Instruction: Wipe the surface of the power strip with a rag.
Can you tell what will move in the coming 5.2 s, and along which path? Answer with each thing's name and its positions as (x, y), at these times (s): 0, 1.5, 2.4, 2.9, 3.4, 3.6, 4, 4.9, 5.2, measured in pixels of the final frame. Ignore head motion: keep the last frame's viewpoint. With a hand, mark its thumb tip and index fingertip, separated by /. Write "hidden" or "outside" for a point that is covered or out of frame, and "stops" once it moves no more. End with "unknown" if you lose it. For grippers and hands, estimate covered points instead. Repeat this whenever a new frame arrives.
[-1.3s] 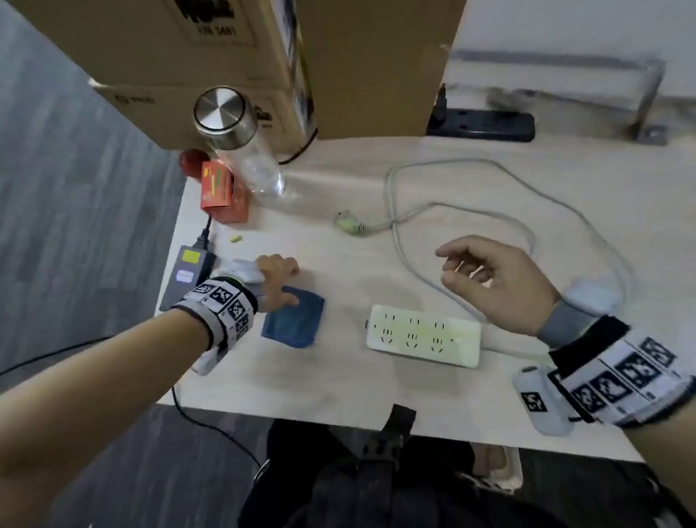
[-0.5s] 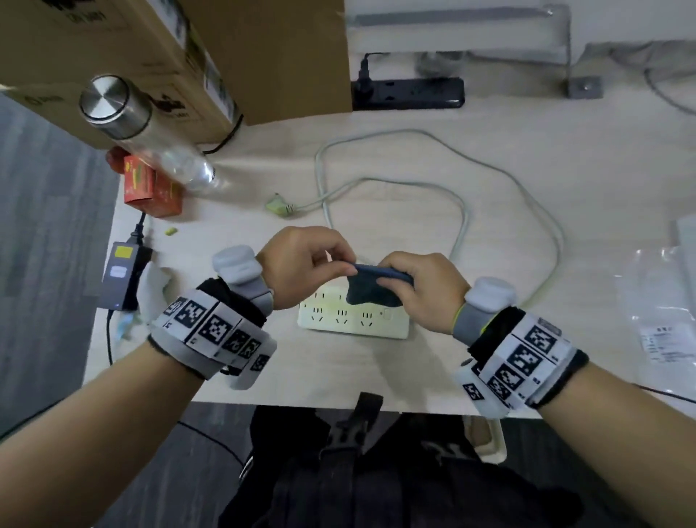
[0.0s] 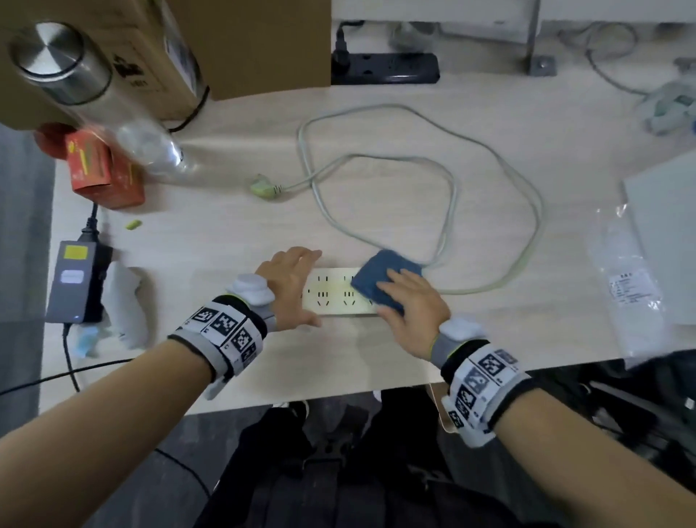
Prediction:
blue rag: (384, 277) (375, 287) (356, 290) (372, 282) (385, 285) (358, 288) (379, 286) (352, 284) (352, 286)
left hand: (324, 323)/(317, 251) (322, 318)/(317, 265) (321, 320)/(316, 270) (319, 321)/(316, 271) (320, 322)/(317, 273) stops
right hand: (380, 302)/(380, 285) (396, 309)/(377, 289) (379, 321)/(350, 293) (400, 318)/(371, 284) (410, 317)/(385, 284) (389, 325)/(353, 291) (401, 310)/(378, 277) (385, 320)/(351, 291) (380, 312)/(354, 288)

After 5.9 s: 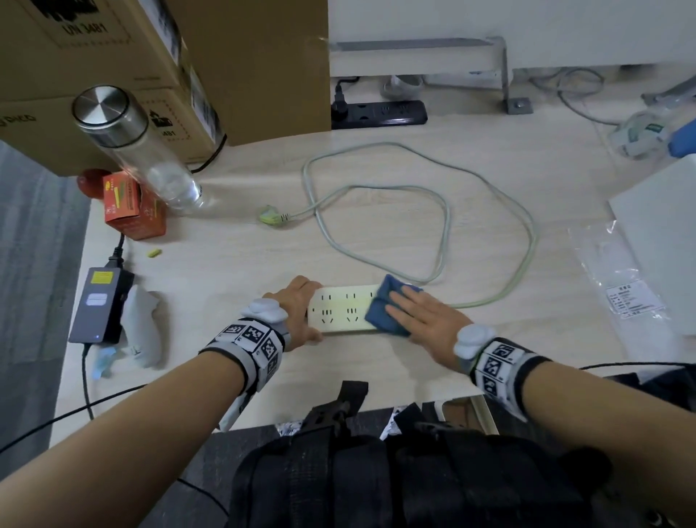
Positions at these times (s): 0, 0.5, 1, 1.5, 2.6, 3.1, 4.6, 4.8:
blue rag: (388, 305) (384, 298) (383, 284) (320, 299) (394, 290) (327, 310) (407, 296) (408, 271)
white power strip with cable: (360, 308) (356, 310) (352, 299) (361, 294) (353, 299) (352, 313) (358, 298) (354, 295)
left hand: (325, 340)/(323, 296) (325, 335)/(324, 310) (317, 316)/(311, 310) (315, 312)/(302, 311) (315, 315)/(314, 308) (318, 327)/(313, 312) (315, 305)/(310, 278) (310, 302)/(307, 283)
right hand: (415, 344)/(390, 309) (411, 329)/(396, 309) (404, 288)/(392, 283) (357, 332)/(324, 298) (440, 316)/(400, 286) (377, 334)/(344, 313) (428, 268)/(411, 268) (439, 247)/(423, 238)

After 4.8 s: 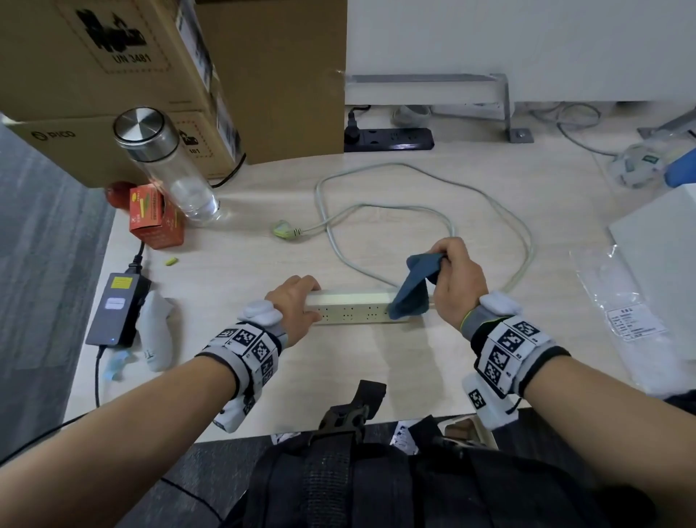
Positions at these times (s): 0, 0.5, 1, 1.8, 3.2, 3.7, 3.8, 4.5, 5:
blue rag: (415, 285) (390, 307) (316, 308) (335, 306) (390, 306) (348, 308) (380, 307) (401, 296) (384, 301)
white power strip with cable: (362, 308) (356, 310) (377, 310) (364, 310) (358, 310) (333, 310) (355, 311) (358, 315) (359, 319)
left hand: (320, 313)/(317, 295) (318, 319)/(313, 304) (315, 323)/(311, 309) (316, 318)/(313, 306) (318, 324)/(312, 311) (320, 323)/(310, 310) (316, 322)/(310, 310) (330, 348)/(314, 290) (326, 342)/(327, 298)
right hand: (445, 263)/(431, 255) (405, 311)/(397, 297) (332, 331)/(320, 321) (367, 329)/(335, 317) (411, 320)/(396, 318) (365, 325)/(361, 323) (419, 337)/(392, 319) (416, 293)/(402, 283) (397, 324)/(379, 301)

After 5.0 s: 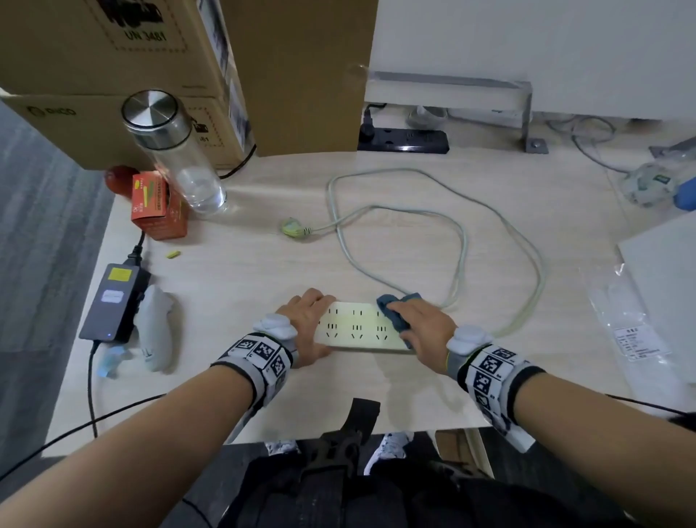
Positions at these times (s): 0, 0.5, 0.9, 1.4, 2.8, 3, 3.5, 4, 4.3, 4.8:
blue rag: (394, 309) (368, 310) (331, 317) (436, 310) (325, 302) (369, 310) (320, 320) (335, 316) (383, 312) (343, 317)
right hand: (406, 333)/(389, 308) (386, 344)/(369, 334) (348, 347)/(330, 333) (456, 338)/(441, 319) (323, 353)/(315, 341) (379, 332)/(370, 323) (353, 357)/(322, 334) (344, 359)/(332, 327) (398, 347)/(380, 321) (353, 354)/(339, 322)

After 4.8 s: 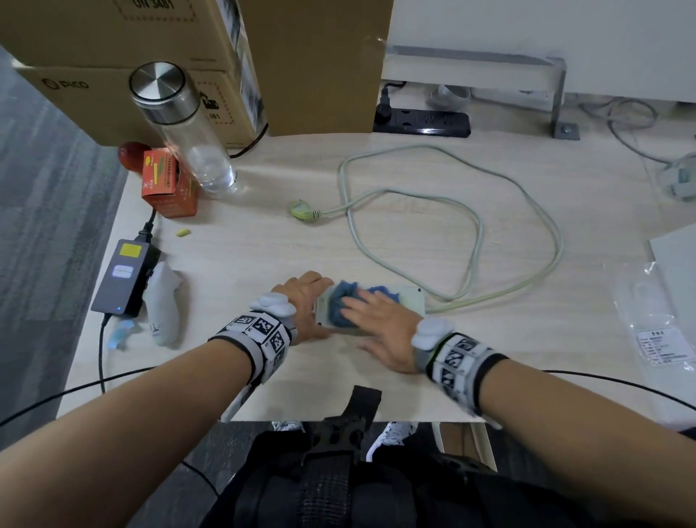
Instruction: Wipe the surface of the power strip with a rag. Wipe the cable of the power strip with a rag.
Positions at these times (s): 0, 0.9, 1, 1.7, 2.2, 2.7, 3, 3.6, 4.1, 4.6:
blue rag: (348, 303) (394, 300) (368, 300) (367, 301) (423, 300) (490, 304) (494, 300) (479, 224) (493, 195) (499, 203)
white power strip with cable: (371, 307) (370, 309) (370, 309) (373, 307) (375, 311) (404, 311) (404, 268) (441, 262) (412, 281) (444, 253)
left hand: (335, 331)/(332, 294) (333, 334)/(336, 291) (335, 333)/(336, 292) (339, 331)/(338, 292) (338, 336)/(333, 287) (396, 339)/(399, 289) (410, 302)/(399, 244) (422, 284)/(461, 220) (469, 262)/(454, 233) (458, 265)/(449, 241)
right hand: (356, 341)/(344, 308) (395, 357)/(386, 308) (368, 358)/(358, 308) (366, 360)/(357, 311) (432, 313)/(419, 303) (519, 281)/(487, 288) (520, 300)/(494, 288) (504, 205)/(487, 201) (521, 171)/(496, 172) (512, 190)/(499, 200)

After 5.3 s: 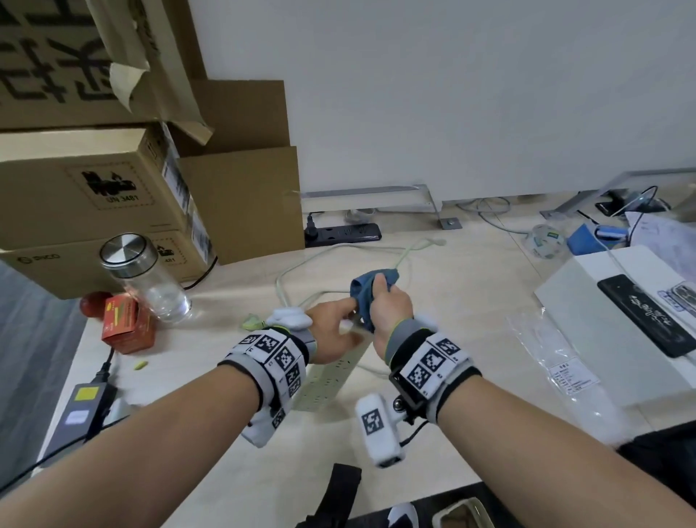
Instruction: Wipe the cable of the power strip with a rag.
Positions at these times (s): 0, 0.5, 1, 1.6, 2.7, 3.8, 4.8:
blue rag: (368, 294) (366, 292) (407, 282) (369, 298) (355, 308) (385, 308) (409, 296)
white power strip with cable: (329, 371) (339, 379) (309, 391) (315, 376) (313, 384) (315, 405) (234, 388)
left hand: (363, 336)/(364, 321) (362, 319)/(360, 329) (358, 325)/(342, 342) (359, 322)/(344, 330) (350, 335)/(340, 341) (358, 362)/(340, 364) (335, 394)/(338, 386)
right hand: (377, 274)/(367, 287) (370, 287)/(366, 299) (385, 307)/(385, 292) (379, 283)/(373, 287) (362, 306)/(352, 318) (395, 298)/(386, 301) (422, 275)/(410, 292)

